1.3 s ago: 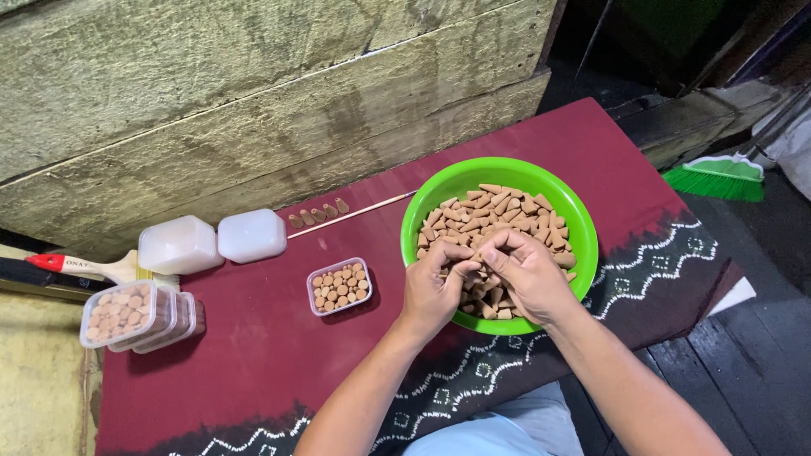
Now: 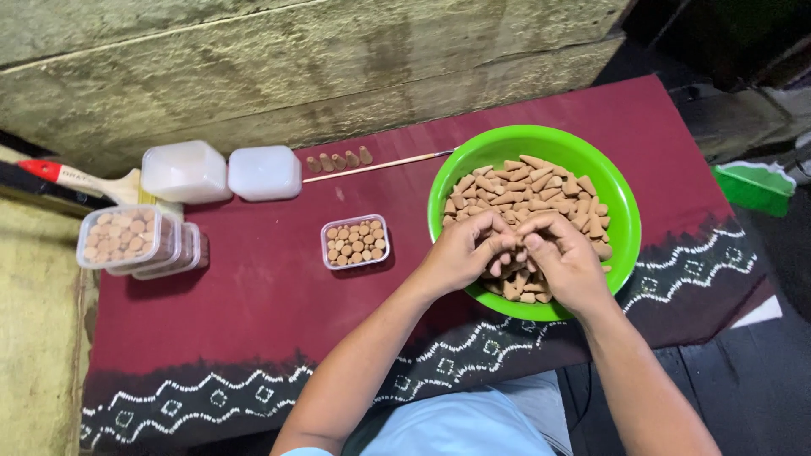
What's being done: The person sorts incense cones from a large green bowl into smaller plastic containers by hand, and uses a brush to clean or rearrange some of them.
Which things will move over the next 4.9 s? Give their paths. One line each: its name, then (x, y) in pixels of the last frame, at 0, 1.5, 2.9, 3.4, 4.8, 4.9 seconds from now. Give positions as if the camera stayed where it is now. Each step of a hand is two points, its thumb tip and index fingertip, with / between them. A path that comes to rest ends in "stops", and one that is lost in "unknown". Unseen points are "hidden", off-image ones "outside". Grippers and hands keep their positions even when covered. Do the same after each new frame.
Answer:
small clear plastic container of incense cones: (355, 242) (362, 256) stops
tan incense cone: (520, 239) (384, 255) (383, 264) (385, 263) (368, 271) (365, 273)
left hand: (509, 234)/(510, 239) (340, 244)/(351, 235) (367, 279)/(362, 265) (361, 274)/(361, 262) (355, 270)/(358, 272) (356, 272)/(357, 270)
right hand: (531, 232)/(524, 230) (394, 258)/(389, 249) (390, 263)/(388, 256) (390, 264)/(388, 257) (374, 278)/(368, 273) (374, 281)/(368, 272)

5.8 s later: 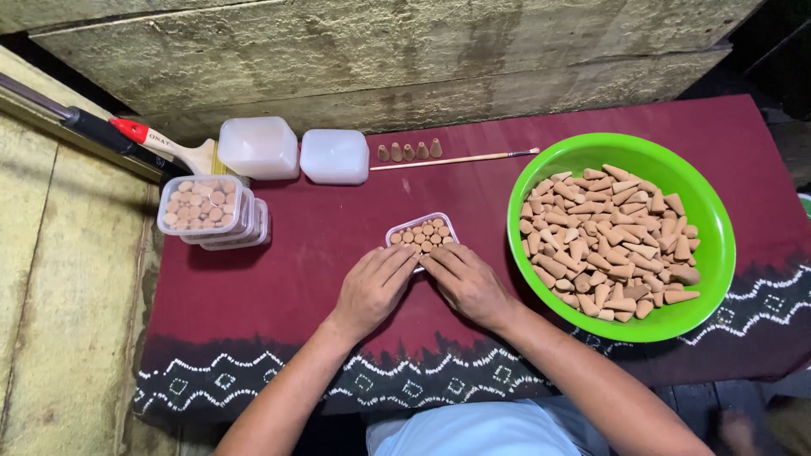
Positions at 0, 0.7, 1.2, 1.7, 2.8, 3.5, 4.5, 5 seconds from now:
small clear plastic container of incense cones: (422, 238) (422, 240) (423, 241) (422, 240) (397, 243) stops
large green bowl of incense cones: (621, 237) (621, 237) (621, 237) (621, 237) (621, 237) (621, 237) (604, 244) (600, 238)
left hand: (411, 274)/(416, 259) (410, 275)/(419, 260) (413, 272)/(419, 260) (414, 272)/(415, 256) (441, 261)/(465, 242) (502, 265)/(496, 260) (606, 245)/(594, 192) (592, 257)/(592, 217)
right hand: (434, 273)/(422, 261) (444, 266)/(435, 245) (444, 265)/(437, 229) (443, 264)/(427, 248) (601, 262)/(609, 219) (576, 276)/(560, 252) (669, 255)/(656, 243) (678, 251)/(661, 241)

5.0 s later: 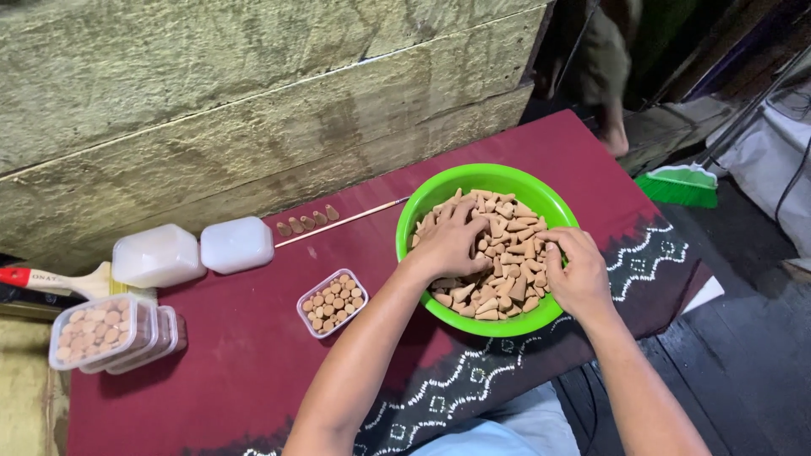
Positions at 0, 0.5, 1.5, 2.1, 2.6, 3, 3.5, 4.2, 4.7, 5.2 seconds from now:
left hand: (493, 267)/(485, 234) (539, 288)/(544, 250) (451, 234)/(450, 222) (440, 228)/(444, 212) (445, 228)/(442, 202) (451, 230)/(445, 202) (473, 245)/(460, 219) (461, 238)/(449, 194) (509, 298)/(528, 259) (484, 239)/(499, 210)
right hand: (554, 244)/(539, 239) (572, 239)/(553, 229) (452, 301)/(452, 266) (470, 243)/(460, 218) (457, 297)/(453, 261) (468, 277)/(460, 252) (470, 294)/(473, 240) (529, 207)/(530, 178) (556, 220)/(549, 185) (559, 219)/(553, 184)

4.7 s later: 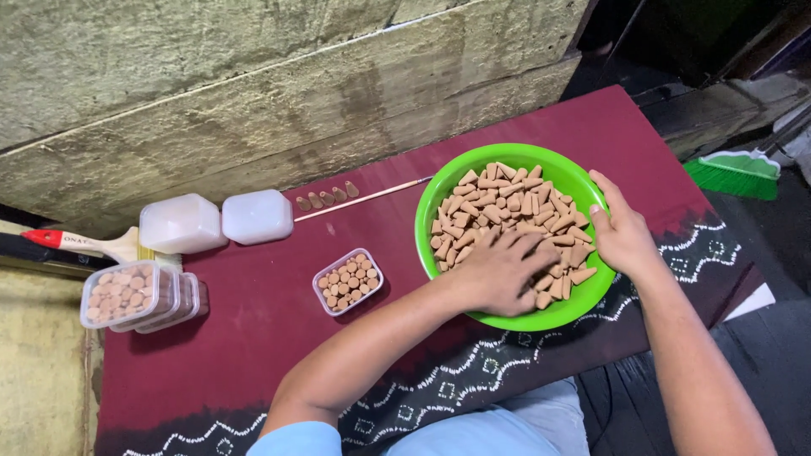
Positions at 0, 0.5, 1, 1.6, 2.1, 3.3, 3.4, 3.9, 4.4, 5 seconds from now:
left hand: (535, 296)/(560, 255) (512, 229)/(531, 199) (538, 279)/(560, 267) (544, 232)/(530, 184) (546, 299)/(553, 251) (425, 200)/(434, 167) stops
right hand: (596, 214)/(591, 174) (600, 214)/(596, 173) (601, 215)/(595, 176) (602, 216)/(598, 177) (601, 217)/(596, 179) (497, 282)/(491, 256) (504, 295)/(495, 260) (488, 253)/(468, 223) (487, 306)/(458, 258) (493, 224)/(487, 209)

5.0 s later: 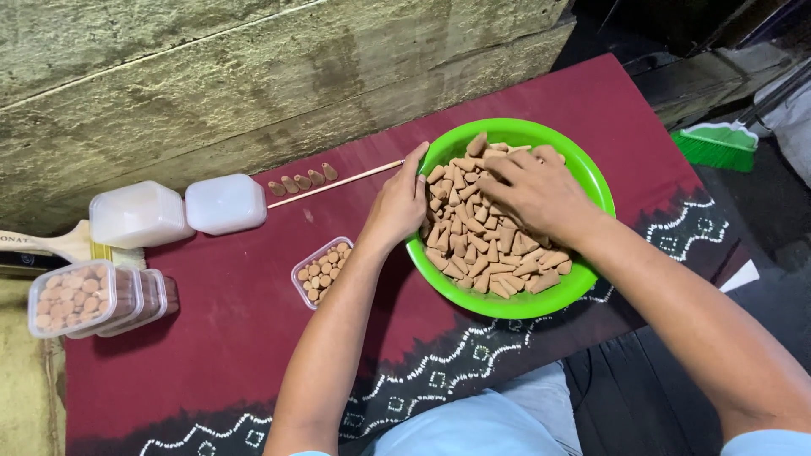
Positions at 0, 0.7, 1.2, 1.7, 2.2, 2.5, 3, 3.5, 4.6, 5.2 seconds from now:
left hand: (421, 179)/(430, 143) (429, 179)/(439, 141) (431, 181)/(440, 142) (431, 182)/(441, 139) (430, 182)/(440, 140) (430, 183)/(440, 141) (430, 182)/(440, 140) (430, 182)/(440, 140) (425, 183)/(434, 141) (416, 190)/(423, 187)
right hand: (489, 199)/(482, 184) (503, 195)/(486, 181) (474, 261)/(465, 245) (477, 210)/(479, 190) (458, 249)/(463, 233) (475, 225)/(481, 219) (469, 243)/(466, 232) (478, 238)/(475, 230) (461, 226)/(464, 228) (508, 222)/(509, 221)

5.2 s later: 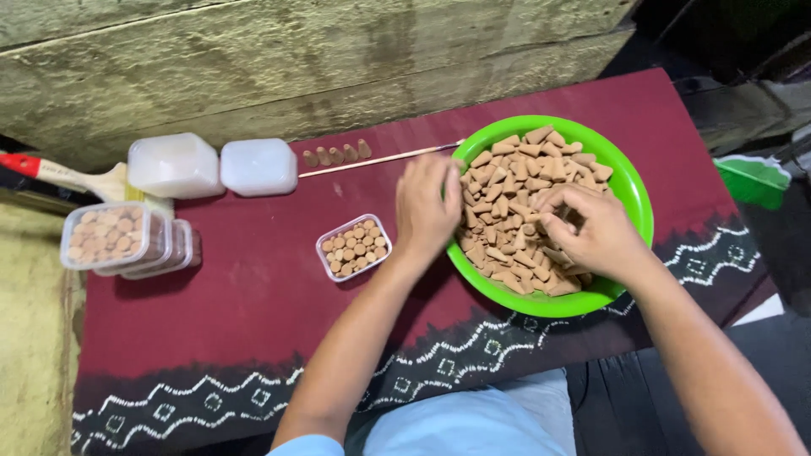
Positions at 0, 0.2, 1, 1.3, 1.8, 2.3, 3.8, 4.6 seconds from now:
tan incense cone: (537, 214) (508, 232) (343, 253) (352, 256) (346, 255) hidden hidden hidden
left hand: (455, 174)/(461, 172) (482, 243)/(484, 223) (349, 266)/(348, 251) (353, 267)/(350, 262) (347, 257)/(345, 241) (351, 263)/(349, 227) (357, 262)/(352, 231) (362, 264)/(352, 230)
right hand: (545, 217)/(545, 216) (513, 236)/(510, 235) (382, 255)/(377, 235) stops

